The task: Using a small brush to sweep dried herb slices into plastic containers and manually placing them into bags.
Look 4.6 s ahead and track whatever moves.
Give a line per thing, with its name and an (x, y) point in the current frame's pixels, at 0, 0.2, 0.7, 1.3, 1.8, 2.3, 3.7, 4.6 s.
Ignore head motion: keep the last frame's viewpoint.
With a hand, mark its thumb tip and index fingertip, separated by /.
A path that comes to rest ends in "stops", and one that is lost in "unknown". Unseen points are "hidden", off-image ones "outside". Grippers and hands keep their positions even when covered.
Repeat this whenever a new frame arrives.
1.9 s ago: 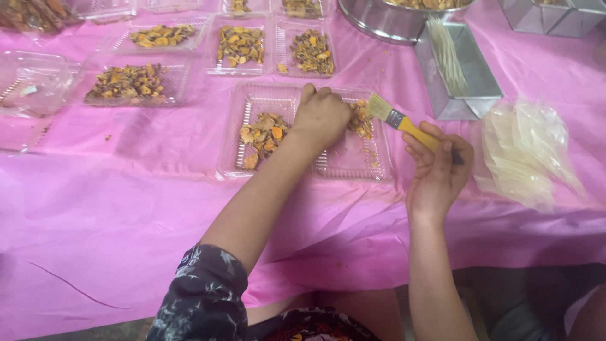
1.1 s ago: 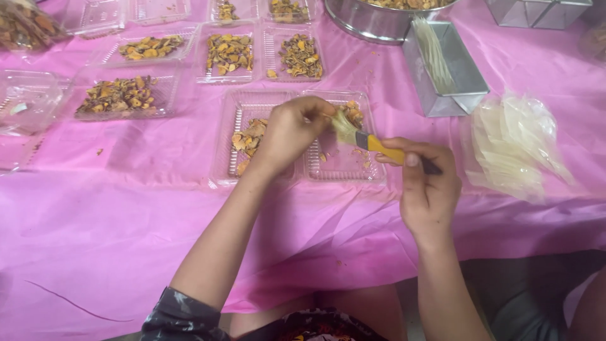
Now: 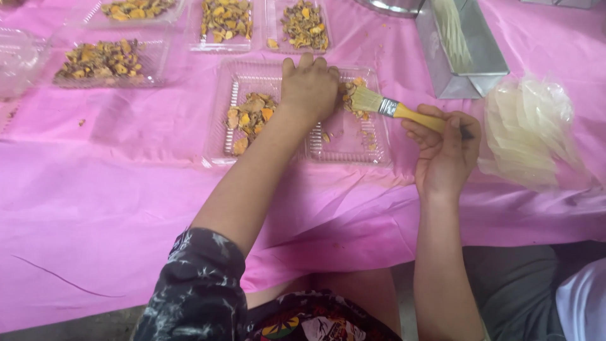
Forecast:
small yellow-handled brush: (410, 115) (410, 115) (412, 115) (421, 108) (393, 131) (411, 151) (421, 149) (433, 133)
dried herb slice: hidden hidden hidden (350, 82) (338, 92) (326, 107) (341, 106) hidden
left hand: (332, 85)/(327, 80) (330, 88)/(324, 90) (327, 92)/(329, 93) (344, 86)/(348, 79) (333, 94)/(345, 81) (318, 101)/(326, 94) (330, 109)/(343, 98) (274, 110)/(280, 99)
right hand: (454, 117)/(449, 120) (455, 119)/(450, 121) (459, 120)/(452, 119) (474, 120)/(467, 116) (426, 163)/(422, 156) (435, 209)/(427, 190) (460, 201)/(455, 183) (471, 158)/(462, 146)

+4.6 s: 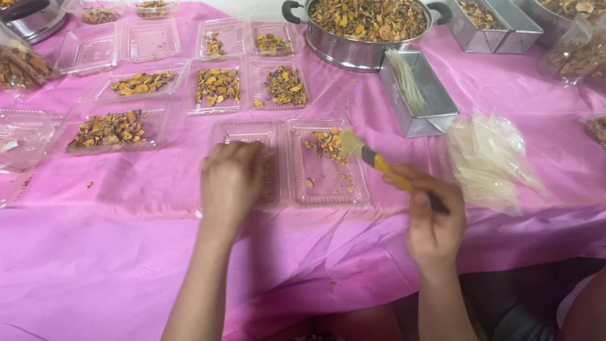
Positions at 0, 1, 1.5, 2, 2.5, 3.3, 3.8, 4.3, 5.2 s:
small yellow-handled brush: (390, 170) (361, 76) (345, 68) (361, 79) (366, 79) (362, 80) (360, 50) (337, 71) (348, 72)
thin dried herb slice: hidden hidden hidden hidden hidden hidden (292, 81) (291, 95) (295, 93)
left hand: (260, 159)/(264, 150) (280, 157)/(284, 141) (307, 154)/(307, 129) (306, 124)/(301, 121) (311, 163)/(328, 150) (293, 94)/(291, 100) (291, 84)/(292, 86) (288, 94)/(300, 91) (293, 96)/(301, 77)
right hand: (422, 189)/(415, 180) (389, 77)/(380, 72) (367, 56)/(359, 61) (396, 61)/(387, 67) (397, 62)/(391, 64) (420, 73)/(405, 73) (385, 38)/(391, 35) (356, 70)/(348, 79) (363, 76)/(357, 78)

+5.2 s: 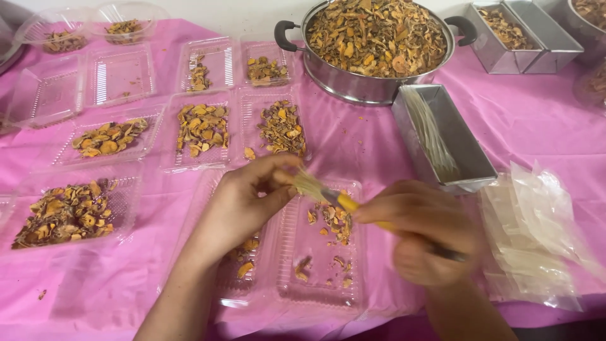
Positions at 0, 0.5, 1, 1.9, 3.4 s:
small yellow-handled brush: (369, 214) (380, 219) (357, 218) (368, 196) (376, 185)
thin dried herb slice: (293, 188) (285, 175) (288, 176) hidden hidden
left hand: (290, 190)/(300, 166) (286, 182)/(292, 154) (281, 181)/(282, 144) (228, 278)/(225, 244) (306, 204)/(303, 186)
right hand: (395, 235)/(382, 217) (416, 256)/(394, 228) (368, 226)/(361, 212) (369, 171)/(366, 171) (436, 181)/(388, 170)

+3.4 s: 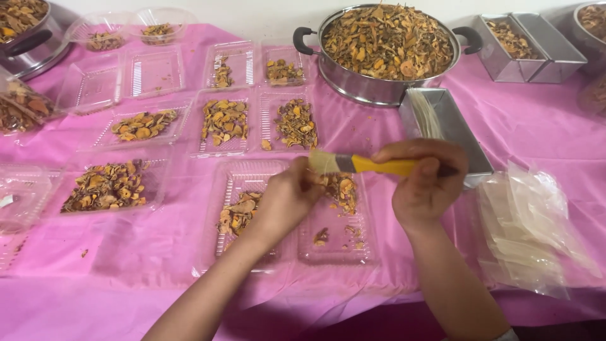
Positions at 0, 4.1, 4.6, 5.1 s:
small yellow-handled brush: (381, 166) (483, 272) (422, 254) (412, 237)
right hand: (429, 159)/(392, 156) (512, 122)/(483, 128) (492, 238)/(455, 230) (487, 240)/(451, 231)

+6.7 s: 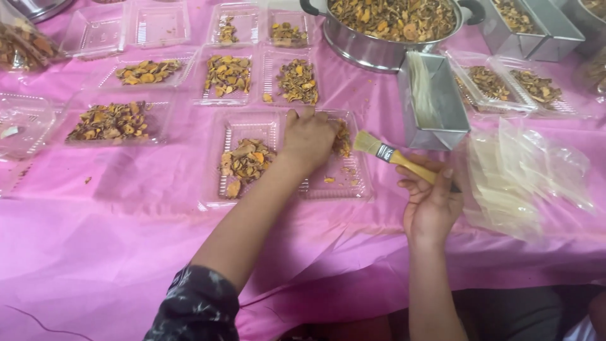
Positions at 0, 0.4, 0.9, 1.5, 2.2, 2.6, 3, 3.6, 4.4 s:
small yellow-handled brush: (405, 162) (398, 165) (343, 181) (399, 176) (396, 179) (404, 177) (374, 193) (398, 180) (383, 177)
left hand: (329, 135)/(332, 131) (321, 139)/(325, 136) (313, 141)/(321, 132) (240, 152)/(242, 147) (333, 151)/(332, 143) (332, 155)/(331, 151) (315, 150)/(325, 143) (250, 156)/(255, 153) (327, 147)/(333, 131)
right hand: (452, 170)/(427, 165) (440, 176)/(421, 169) (375, 199)/(361, 196) (441, 180)/(420, 181) (441, 182)/(422, 180) (446, 188)/(425, 184) (403, 219)/(382, 211) (438, 186)/(414, 187) (418, 204)/(399, 194)

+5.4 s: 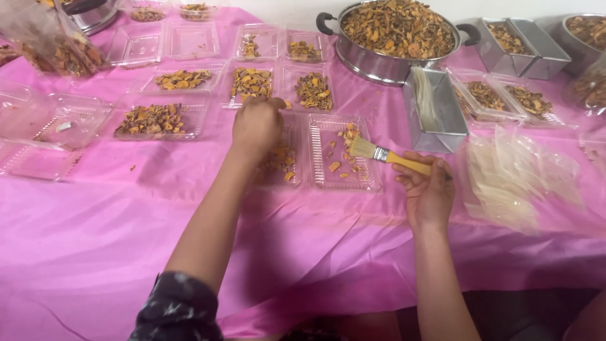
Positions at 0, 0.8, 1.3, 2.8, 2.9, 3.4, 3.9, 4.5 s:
left hand: (276, 116)/(281, 111) (294, 89)/(296, 92) (294, 93)/(301, 92) (338, 158)/(339, 154) (339, 156)/(339, 151) (221, 149)/(219, 144) (228, 152)/(227, 151) (232, 147)/(231, 144)
right hand: (442, 162)/(424, 162) (431, 166)/(413, 168) (431, 166)/(414, 168) (427, 161)/(412, 161) stops

